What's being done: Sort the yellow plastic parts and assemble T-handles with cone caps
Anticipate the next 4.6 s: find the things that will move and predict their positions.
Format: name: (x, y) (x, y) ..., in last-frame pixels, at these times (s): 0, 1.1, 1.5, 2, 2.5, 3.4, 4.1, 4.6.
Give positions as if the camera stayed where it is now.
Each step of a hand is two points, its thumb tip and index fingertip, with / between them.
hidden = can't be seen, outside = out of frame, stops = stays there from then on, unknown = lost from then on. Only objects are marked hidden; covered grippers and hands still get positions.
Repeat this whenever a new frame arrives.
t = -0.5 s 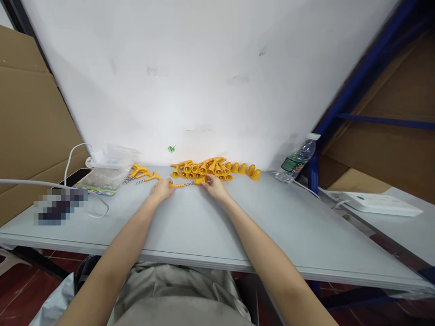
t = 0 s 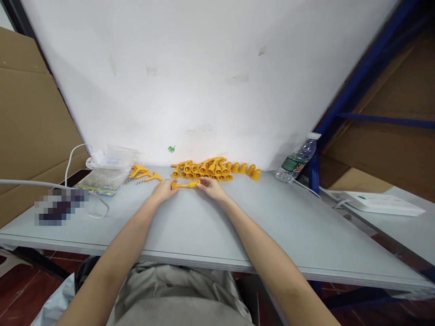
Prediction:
yellow T-handle corkscrew: (179, 186) (179, 179) (180, 178) (180, 177) (179, 176) (179, 178) (183, 180) (182, 179)
yellow cone cap: (194, 184) (196, 176) (198, 176) (197, 175) (197, 174) (196, 176) stops
left hand: (177, 188)/(176, 182) (176, 183)/(178, 177) (177, 182)/(180, 174) (176, 181)/(179, 173) (179, 179)/(178, 175) (181, 180)/(178, 176) (186, 183)/(183, 176) (186, 183)/(182, 177)
right hand: (195, 184)/(196, 179) (199, 178)/(200, 175) (201, 171)/(208, 180) (199, 169)/(199, 172) (197, 177)/(197, 170) (199, 172)/(201, 177) (207, 168)/(207, 178) (200, 170)/(203, 179)

